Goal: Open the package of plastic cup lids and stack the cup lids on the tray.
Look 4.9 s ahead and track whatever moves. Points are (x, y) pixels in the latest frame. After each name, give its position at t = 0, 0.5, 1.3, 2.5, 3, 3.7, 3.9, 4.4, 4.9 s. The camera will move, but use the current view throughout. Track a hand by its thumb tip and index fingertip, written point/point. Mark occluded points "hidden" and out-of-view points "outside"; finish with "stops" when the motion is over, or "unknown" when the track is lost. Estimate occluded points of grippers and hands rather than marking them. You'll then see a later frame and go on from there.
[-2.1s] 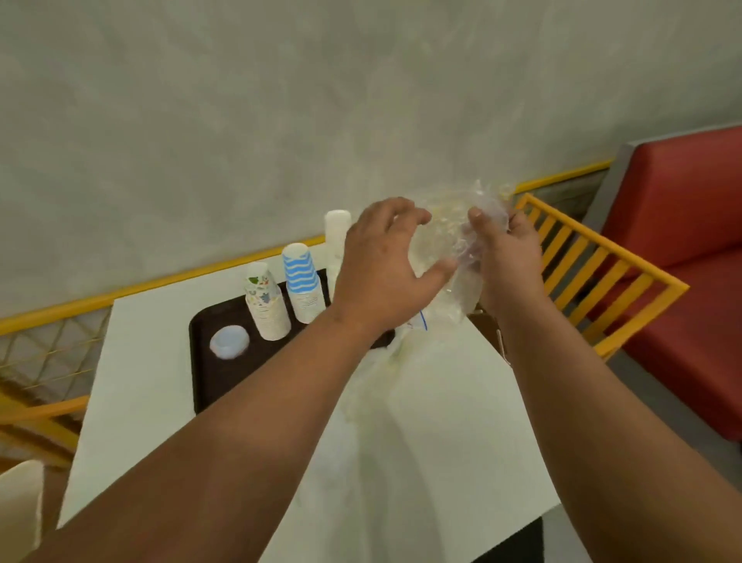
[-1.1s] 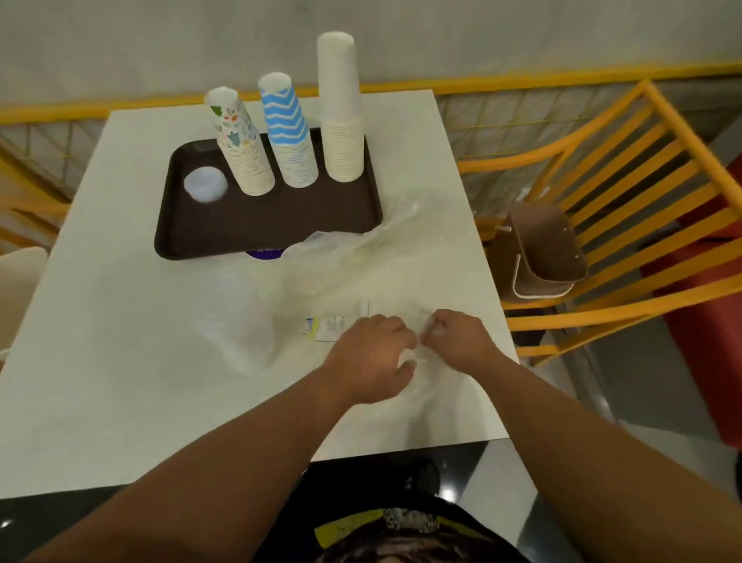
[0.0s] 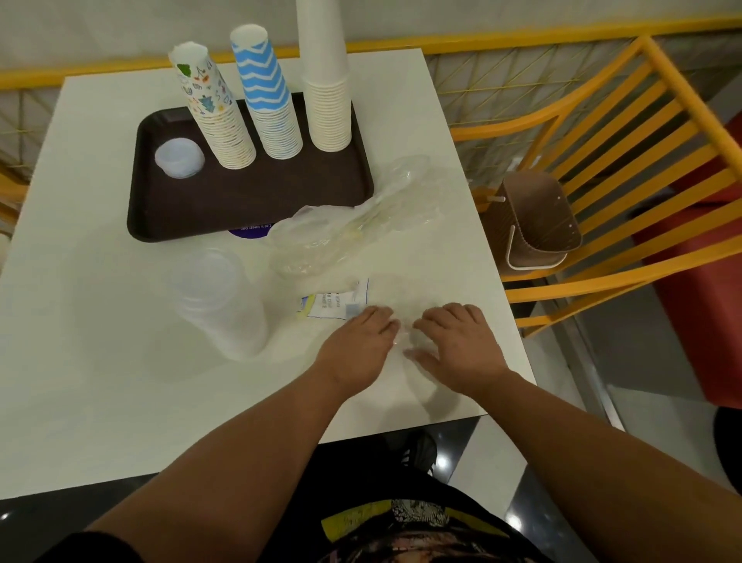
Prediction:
clear plastic lid wrapper with label: (377, 308) (377, 310) (379, 309) (383, 294) (375, 202) (376, 220) stops
crumpled clear plastic bag: (351, 223) (351, 223) (351, 223) (351, 223) (393, 208) (402, 221) (402, 217) stops
left hand: (385, 342)/(391, 327) (370, 357)/(384, 336) (368, 344)/(373, 329) (369, 295)/(382, 277) (366, 199)/(368, 199) (375, 229)/(369, 220) (375, 228)/(367, 216) stops
right hand: (415, 347)/(421, 330) (433, 329)/(433, 327) (411, 313)/(408, 319) (401, 307)/(394, 281) (393, 187)/(382, 177) (381, 198)/(380, 204) (377, 197)/(387, 188) (393, 175)/(389, 170) (387, 179)/(385, 173)

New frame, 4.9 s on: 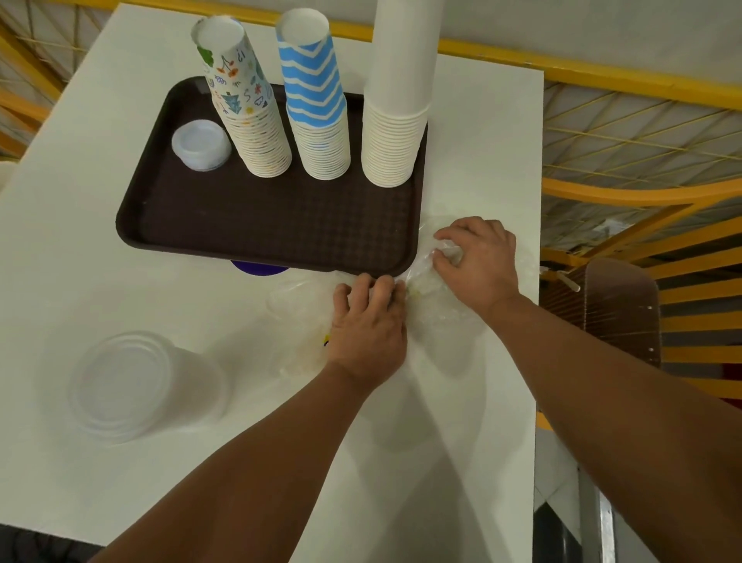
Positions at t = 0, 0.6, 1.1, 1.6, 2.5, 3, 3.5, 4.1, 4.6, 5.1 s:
clear plastic lid wrapper with label: (412, 295) (406, 292) (403, 293) (407, 289) (348, 276) (368, 293) stops
crumpled clear plastic bag: (441, 300) (436, 315) (429, 311) (432, 307) (454, 281) stops
stack of translucent cup lids: (144, 385) (144, 385) (144, 385) (144, 385) (144, 385) (144, 385) (119, 391) (76, 401) (110, 366) (100, 221)
left hand: (398, 312)/(391, 283) (389, 318)/(391, 290) (381, 327)/(386, 300) (389, 321)/(389, 294) (277, 288)/(293, 273) (138, 470)/(150, 380) (135, 431)/(105, 373) (78, 451)/(64, 382) (58, 417)/outside (46, 225)/(14, 173)
right hand: (436, 249)/(437, 237) (419, 274)/(422, 267) (416, 258)/(422, 254) (430, 267)/(436, 255) (279, 288)/(291, 263) (253, 421)/(244, 398) (202, 397)/(222, 391) (179, 390)/(176, 396) (164, 364)/(172, 354) (53, 298)/(102, 209)

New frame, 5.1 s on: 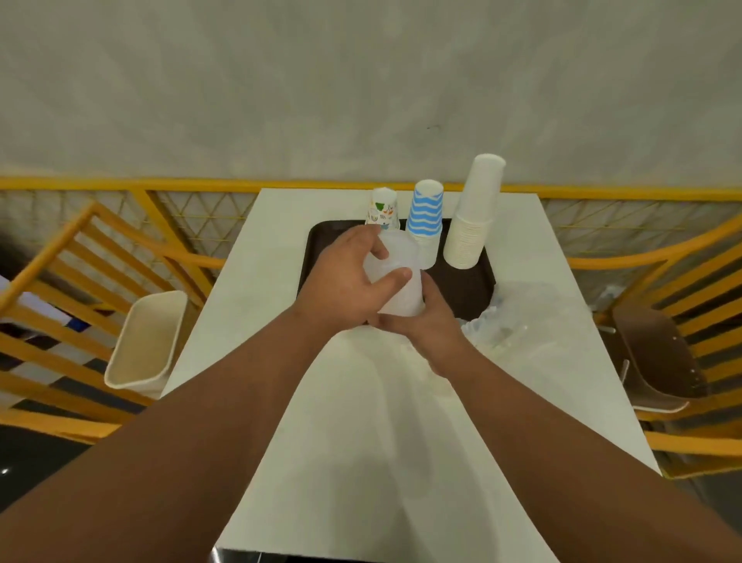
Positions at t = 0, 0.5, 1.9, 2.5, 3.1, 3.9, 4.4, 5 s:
stack of translucent cup lids: (398, 276) (385, 254) (397, 254) (394, 261) stops
translucent plastic cup lid: hidden hidden (391, 205) (353, 160) (334, 241) hidden hidden (338, 255)
translucent plastic cup lid: hidden hidden hidden hidden hidden hidden (385, 229) (365, 194)
left hand: (405, 271)/(382, 254) (393, 238)/(373, 229) (415, 234)/(401, 194) (383, 186)/(358, 150) (345, 261)/(339, 229) (387, 224)/(381, 204) (395, 253)/(401, 205) (379, 221)/(376, 173)
right hand: (368, 320)/(394, 272) (360, 294)/(393, 259) (367, 278)/(409, 251) (364, 282)/(405, 252) (361, 282)/(399, 251) stops

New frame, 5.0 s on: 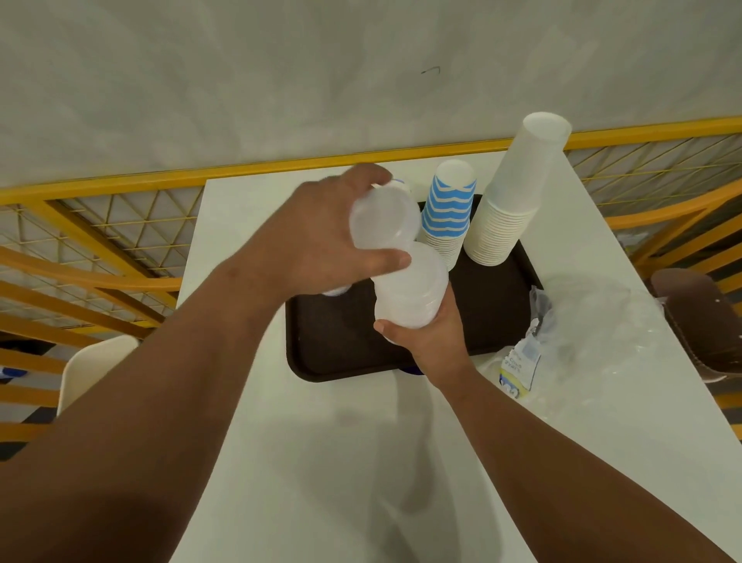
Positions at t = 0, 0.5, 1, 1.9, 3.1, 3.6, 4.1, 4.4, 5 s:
stack of translucent cup lids: (410, 289) (412, 293) (411, 293) (416, 299) (404, 294) (404, 291) (409, 292) (413, 290) (423, 297)
translucent plastic cup lid: (384, 218) (330, 259) (337, 265) hidden (334, 271) hidden hidden hidden hidden
translucent plastic cup lid: hidden hidden hidden (419, 277) (333, 210) (334, 263) stops
left hand: (411, 260)/(389, 173) (343, 280)/(327, 233) (350, 288)/(339, 234) (439, 308)/(415, 261) (349, 231)/(323, 187) (339, 281)/(331, 237) (350, 290)/(351, 250) (334, 256)/(319, 229) (448, 307)/(431, 240)

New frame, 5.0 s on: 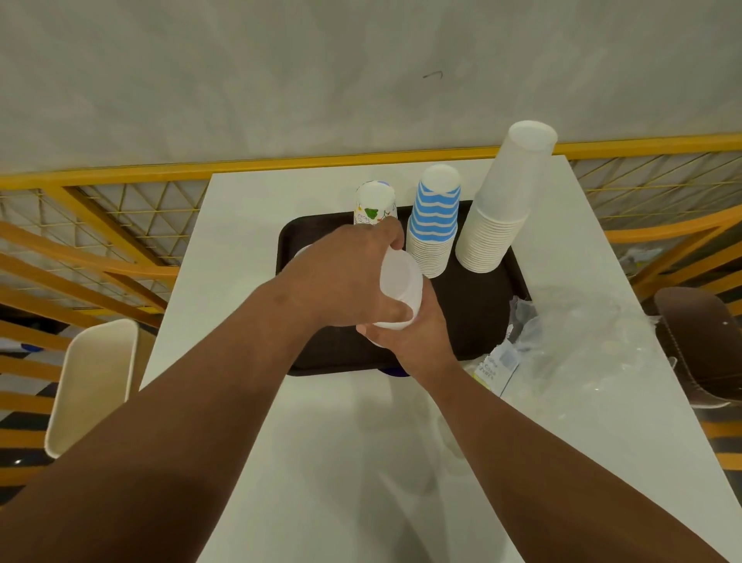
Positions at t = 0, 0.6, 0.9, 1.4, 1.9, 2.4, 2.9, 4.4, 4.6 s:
stack of translucent cup lids: (399, 300) (384, 293) (386, 294) (391, 289) (391, 290) (391, 293) (392, 293) (386, 296) (387, 297)
translucent plastic cup lid: (397, 276) (331, 203) (314, 231) (325, 259) (332, 266) (329, 265) (332, 268) hidden hidden
left hand: (416, 310)/(405, 243) (351, 228)/(329, 168) (326, 248)/(312, 205) (340, 274)/(327, 228) (337, 288)/(336, 244) (344, 294)/(337, 240) (332, 287)/(338, 253) (390, 311)/(380, 254) (392, 315)/(384, 252)
right hand: (358, 325)/(397, 271) (353, 326)/(391, 271) (355, 327)/(395, 273) (361, 322)/(399, 270) (362, 321)/(401, 269) (361, 325)/(400, 271) (362, 325)/(401, 272) (353, 322)/(384, 274) (357, 308)/(389, 275)

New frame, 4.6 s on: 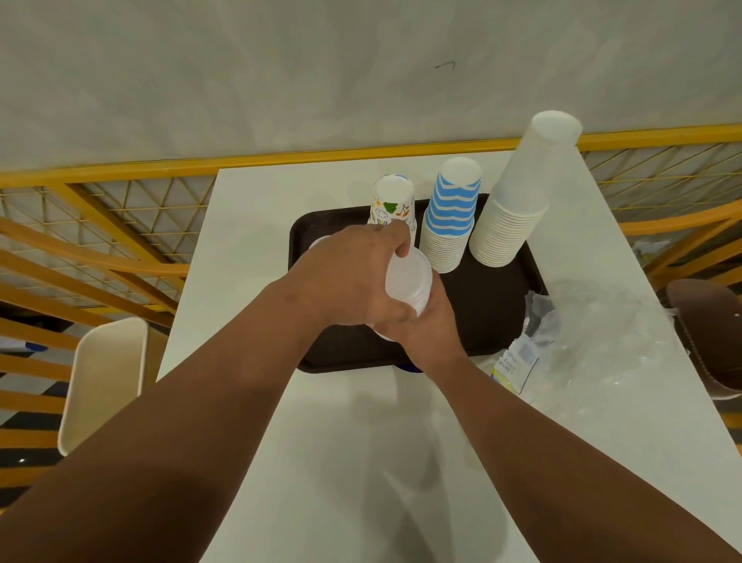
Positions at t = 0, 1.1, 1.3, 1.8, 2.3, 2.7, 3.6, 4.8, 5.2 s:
translucent plastic cup lid: (405, 275) (324, 233) (332, 247) (334, 250) (325, 245) (325, 245) hidden hidden hidden
translucent plastic cup lid: hidden hidden hidden hidden (408, 277) (408, 276) (334, 246) (323, 242) hidden
translucent plastic cup lid: hidden hidden hidden hidden hidden hidden hidden (407, 277) (317, 210)
left hand: (416, 311)/(406, 247) (331, 256)/(323, 201) (338, 268)/(332, 215) (343, 272)/(332, 217) (416, 314)/(403, 261) (416, 308)/(406, 256) (344, 267)/(329, 218) (419, 303)/(416, 234) (332, 234)/(312, 183)
right hand: (375, 304)/(405, 270) (372, 322)/(414, 269) (374, 320)/(414, 268) (374, 318)/(416, 266) (375, 307)/(413, 265) (376, 305)/(412, 264) (373, 320)/(414, 268) (371, 313)/(401, 270) (371, 324)/(408, 270)

